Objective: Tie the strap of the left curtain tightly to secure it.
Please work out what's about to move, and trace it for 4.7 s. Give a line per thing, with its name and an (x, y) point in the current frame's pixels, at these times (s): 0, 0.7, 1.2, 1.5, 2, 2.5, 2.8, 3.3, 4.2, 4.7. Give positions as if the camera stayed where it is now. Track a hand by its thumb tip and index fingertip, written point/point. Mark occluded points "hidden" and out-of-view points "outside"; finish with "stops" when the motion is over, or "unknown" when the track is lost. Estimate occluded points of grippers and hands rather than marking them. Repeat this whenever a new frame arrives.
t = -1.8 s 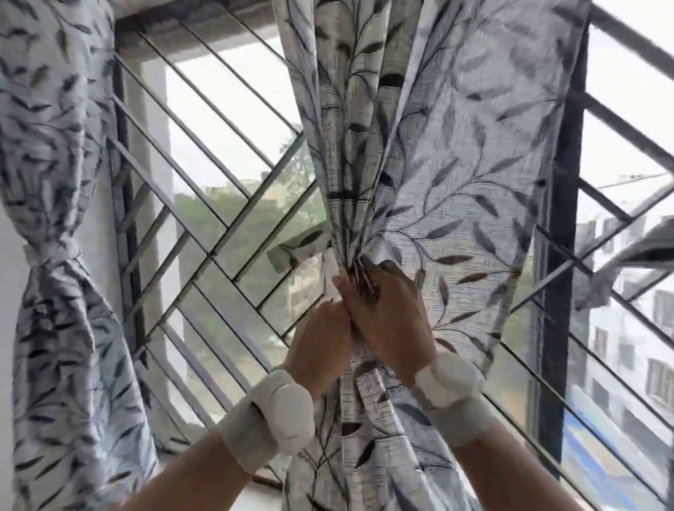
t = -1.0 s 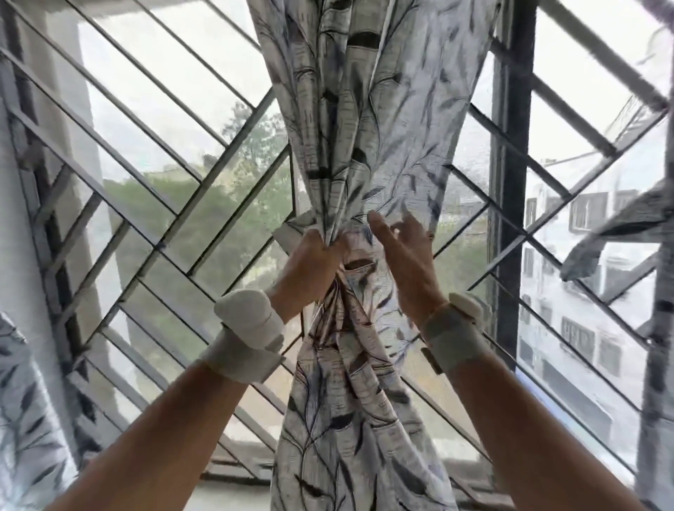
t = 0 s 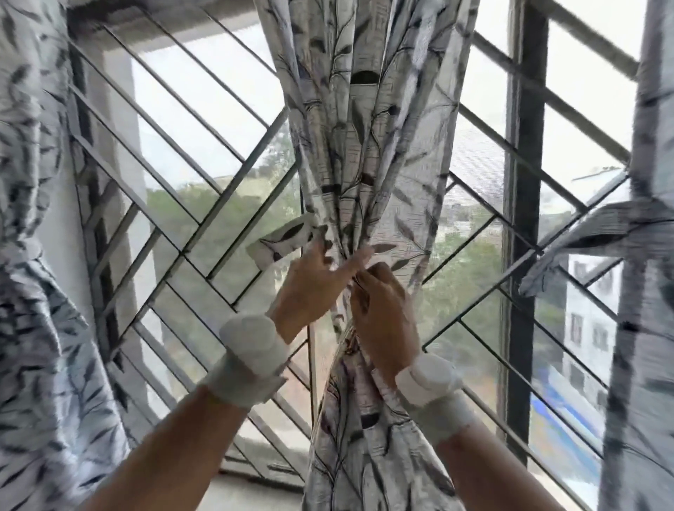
grey leaf-patterned curtain: (360, 248) (374, 232) (372, 240) (360, 239) (365, 226) (371, 220) (367, 209) (375, 213) (377, 231) (362, 220)
grey fabric curtain strap: (284, 240) (284, 240) (284, 240) (284, 224) (292, 213) (279, 213) (301, 216) (332, 219) (348, 236) (320, 225)
left hand: (375, 248)/(355, 237) (359, 243)/(350, 262) (376, 302)/(389, 280) (355, 229)/(327, 225) (356, 205)/(378, 216) (321, 203)/(328, 191) (330, 259)/(335, 227) (359, 216)/(371, 195) (369, 233)/(365, 231) (351, 215)/(340, 186)
right hand: (356, 287)/(350, 272) (397, 239)/(391, 239) (379, 252)/(369, 259) (374, 260)/(363, 259) (361, 264)/(353, 234) (380, 263)/(397, 223) (384, 264)/(364, 219) (382, 266)/(375, 223) (386, 279)/(374, 234) (352, 203)/(416, 168)

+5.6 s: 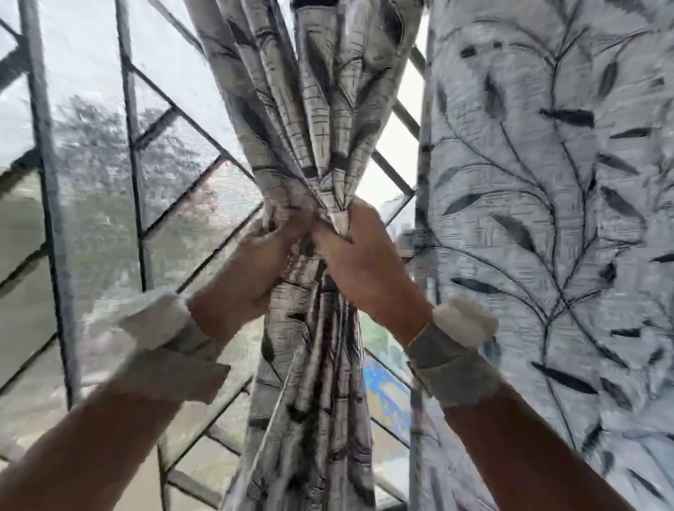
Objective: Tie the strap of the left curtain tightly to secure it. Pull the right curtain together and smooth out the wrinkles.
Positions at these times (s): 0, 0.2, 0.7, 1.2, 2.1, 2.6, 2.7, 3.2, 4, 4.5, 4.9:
grey leaf-patterned curtain: (311, 237) (478, 231) (527, 231) (482, 241) (456, 260) stops
grey leaf-patterned curtain: (548, 253) (548, 253) (548, 253) (548, 253) outside outside outside outside (672, 243) outside outside
grey fabric curtain strap: (300, 227) (476, 221) (524, 223) (462, 263) stops
left hand: (310, 214)/(328, 226) (468, 218)/(477, 228) (512, 209)/(493, 233) (452, 192)/(406, 173) (604, 197)/(511, 165) (556, 208)/(559, 219) (576, 206)/(576, 218) outside/(661, 235) (546, 241)/(550, 240) (570, 233)/(550, 250) (578, 269)/(582, 275)
right hand: (308, 220)/(307, 228) (461, 218)/(454, 208) (515, 221)/(525, 220) (452, 227)/(465, 206) (520, 241)/(518, 252) (600, 238)/(598, 201) (608, 238)/(600, 203) (627, 250)/(617, 225) (580, 237)/(579, 225) (637, 229)/(626, 235) (611, 260)/(602, 251)

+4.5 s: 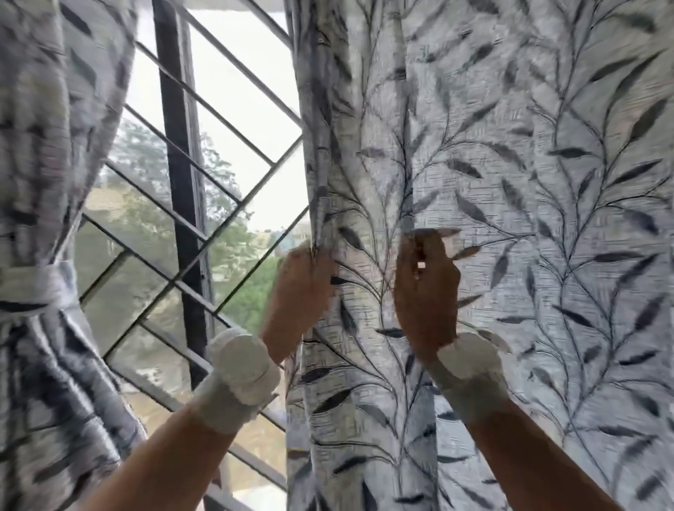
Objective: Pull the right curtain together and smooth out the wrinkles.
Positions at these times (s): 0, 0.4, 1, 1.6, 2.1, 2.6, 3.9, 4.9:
grey leaf-patterned curtain: (453, 258) (461, 266) (468, 265) (479, 271) (462, 290) (455, 269) (425, 261) (415, 255)
left hand: (329, 245)/(331, 262) (346, 285)/(345, 293) (372, 231)/(365, 249) (378, 250)/(371, 282) (385, 320)/(384, 318) (415, 258)/(375, 246) (380, 317)/(384, 321) (404, 257)/(388, 277)
right hand: (405, 238)/(402, 245) (376, 275)/(367, 265) (356, 306)/(340, 303) (437, 246)/(434, 245) (383, 290)/(378, 292) (373, 310)/(362, 296) (368, 289)/(375, 282) (436, 240)/(439, 249)

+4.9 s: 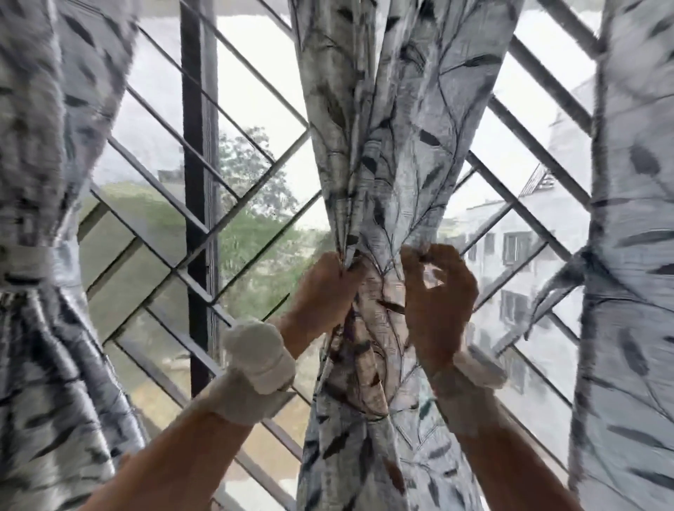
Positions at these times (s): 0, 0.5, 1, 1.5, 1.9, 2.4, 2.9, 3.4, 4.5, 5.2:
grey leaf-patterned curtain: (384, 258) (380, 267) (392, 259) (390, 257) (381, 260) (371, 260) (383, 261) (375, 263) (395, 252) (408, 255)
grey fabric curtain strap: (306, 256) (306, 256) (306, 256) (306, 256) (306, 256) (306, 256) (306, 256) (306, 256) (353, 248) (358, 239)
left hand: (375, 259)/(360, 280) (365, 354)/(368, 356) (372, 253)/(367, 270) (388, 252)/(392, 268) (377, 304)/(377, 320) (408, 269)/(391, 268) (380, 256)/(377, 276) (366, 298)/(356, 275) (394, 249)/(403, 254) (373, 236)/(377, 212)
right hand: (410, 244)/(414, 254) (337, 297)/(353, 297) (369, 310)/(357, 318) (426, 238)/(421, 244) (379, 275)/(385, 274) (375, 310)/(363, 287) (410, 253)/(404, 259) (393, 281)/(382, 264) (400, 283)/(404, 249) (419, 282)/(446, 247)

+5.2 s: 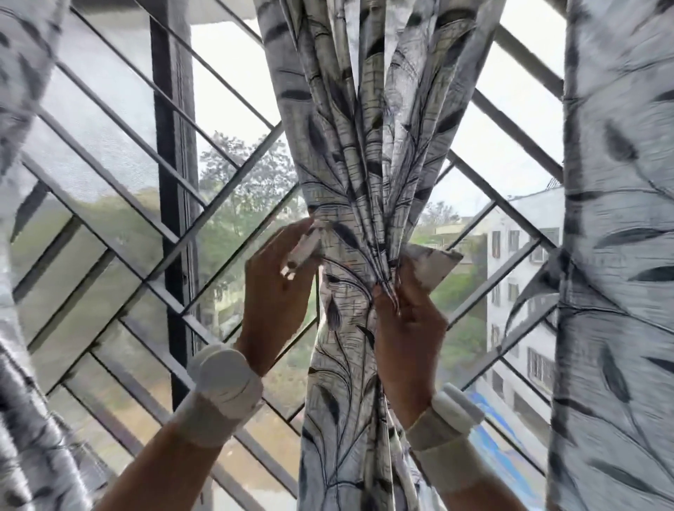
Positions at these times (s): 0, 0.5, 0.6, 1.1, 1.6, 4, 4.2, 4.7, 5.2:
grey leaf-patterned curtain: (360, 263) (360, 266) (361, 265) (353, 255) (343, 257) (338, 260) (343, 252) (345, 251) (339, 254)
grey fabric curtain strap: (305, 248) (356, 266) (366, 260) (359, 260) (347, 264) (349, 264) (364, 252) (356, 245) (347, 254)
left hand: (318, 244)/(321, 217) (355, 259)/(364, 232) (374, 247)/(381, 234) (369, 251)/(376, 247) (366, 251)/(372, 246) (367, 247)/(374, 242) (372, 244)/(365, 242) (383, 221)/(370, 222) (378, 233)/(374, 215)
right hand: (378, 293)/(405, 254) (378, 293)/(386, 252) (376, 294)/(371, 270) (367, 271)/(400, 239) (402, 253)/(404, 257) (335, 264)/(340, 262) (381, 244)/(392, 238) (386, 258)/(384, 250) (372, 260)/(382, 259)

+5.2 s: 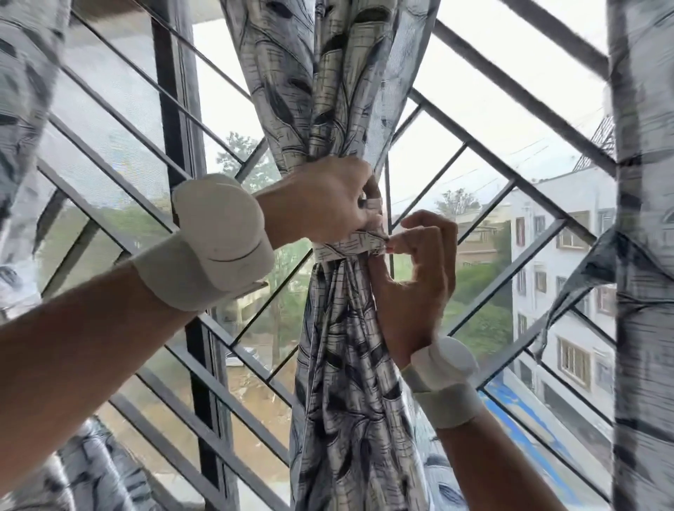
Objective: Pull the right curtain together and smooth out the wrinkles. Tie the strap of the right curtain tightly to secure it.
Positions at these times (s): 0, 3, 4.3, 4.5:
grey leaf-patterned curtain: (345, 242) outside (112, 283) (112, 283)
grey fabric curtain strap: (353, 242) (168, 259) stops
left hand: (385, 218)/(381, 201) outside/(6, 186) (269, 261)/(282, 239) (359, 265)/(377, 247)
right hand: (381, 247)/(390, 246) outside/(95, 205) (267, 271)/(282, 234) (359, 277)/(371, 236)

